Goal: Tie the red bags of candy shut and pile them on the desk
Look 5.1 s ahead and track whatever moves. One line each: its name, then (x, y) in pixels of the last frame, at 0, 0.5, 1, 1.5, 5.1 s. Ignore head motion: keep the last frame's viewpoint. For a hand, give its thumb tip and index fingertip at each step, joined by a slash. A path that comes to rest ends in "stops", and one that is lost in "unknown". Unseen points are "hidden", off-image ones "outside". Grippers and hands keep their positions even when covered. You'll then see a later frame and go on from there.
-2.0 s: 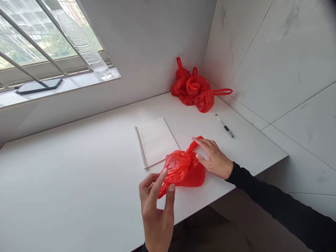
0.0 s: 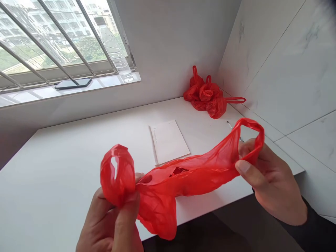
red plastic bag of candy: (171, 189) (170, 197) (171, 206) (168, 208) (203, 196)
left hand: (139, 184)/(134, 182) (158, 191)/(144, 180) (153, 199)/(147, 197) (145, 213)/(146, 221) (182, 194)/(191, 210)
right hand: (232, 161)/(236, 165) (186, 185)/(175, 193) (186, 185)/(184, 184) (188, 190)/(182, 189) (186, 175)/(192, 174)

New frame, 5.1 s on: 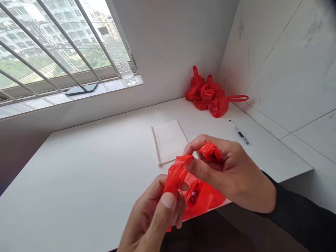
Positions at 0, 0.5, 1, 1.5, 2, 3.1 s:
red plastic bag of candy: (198, 190) (191, 200) (190, 196) (189, 194) (193, 195) (175, 185)
left hand: (179, 189)/(188, 204) (210, 194)/(203, 177) (170, 163)/(178, 185) (181, 181)/(179, 175) (178, 183)/(182, 162) (170, 184)/(157, 170)
right hand: (182, 172)/(188, 171) (176, 182)/(161, 183) (185, 173)/(178, 166) (181, 156)/(174, 163) (181, 166)/(179, 168) (183, 186)/(173, 169)

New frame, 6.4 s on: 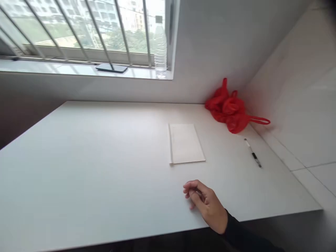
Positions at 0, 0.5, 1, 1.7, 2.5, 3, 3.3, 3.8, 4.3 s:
red plastic bag of candy: (237, 122) (247, 117) (255, 151) (257, 175) (248, 179) (252, 181) (276, 177) (233, 191) (222, 189)
right hand: (192, 188)/(185, 189) (249, 111)/(251, 109) (256, 141)/(249, 142) (238, 175)/(233, 166) (252, 169)/(250, 172) (262, 174)/(259, 167) (272, 213)/(260, 201) (240, 203)/(230, 204) (225, 197)/(214, 190)

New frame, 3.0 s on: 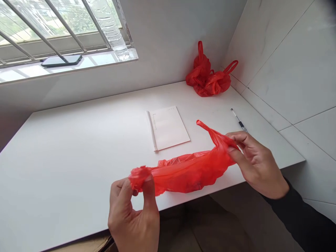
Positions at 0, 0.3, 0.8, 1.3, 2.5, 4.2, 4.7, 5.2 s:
red plastic bag of candy: (186, 173) (185, 176) (180, 183) (172, 182) (172, 188) hidden hidden hidden
left hand: (153, 176)/(153, 176) (160, 182)/(152, 186) (165, 174)/(163, 171) (151, 175)/(157, 168) (148, 184)/(147, 179) unknown
right hand: (227, 150)/(225, 143) (219, 196)/(205, 188) (213, 180)/(202, 184) (201, 177)/(192, 173) (220, 224)/(203, 189) unknown

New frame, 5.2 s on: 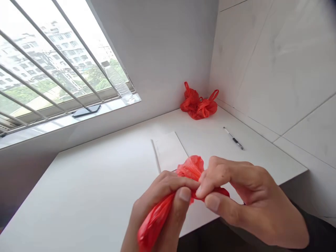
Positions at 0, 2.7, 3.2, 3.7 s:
red plastic bag of candy: (190, 175) (191, 165) (186, 182) (184, 188)
right hand: (200, 201)/(198, 204) (203, 154)/(197, 165) (202, 164)/(190, 170) (196, 178)/(190, 166)

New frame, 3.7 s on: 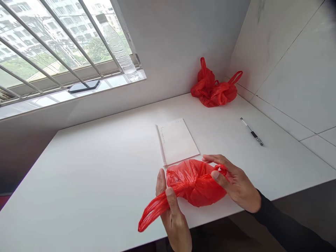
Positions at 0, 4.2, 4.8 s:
red plastic bag of candy: (225, 93) (221, 119) (209, 172)
left hand: (167, 186)/(161, 172) (164, 143)/(163, 136) (201, 163)/(196, 151)
right hand: (211, 173)/(203, 158) (220, 110)/(220, 108) (222, 162)/(216, 151)

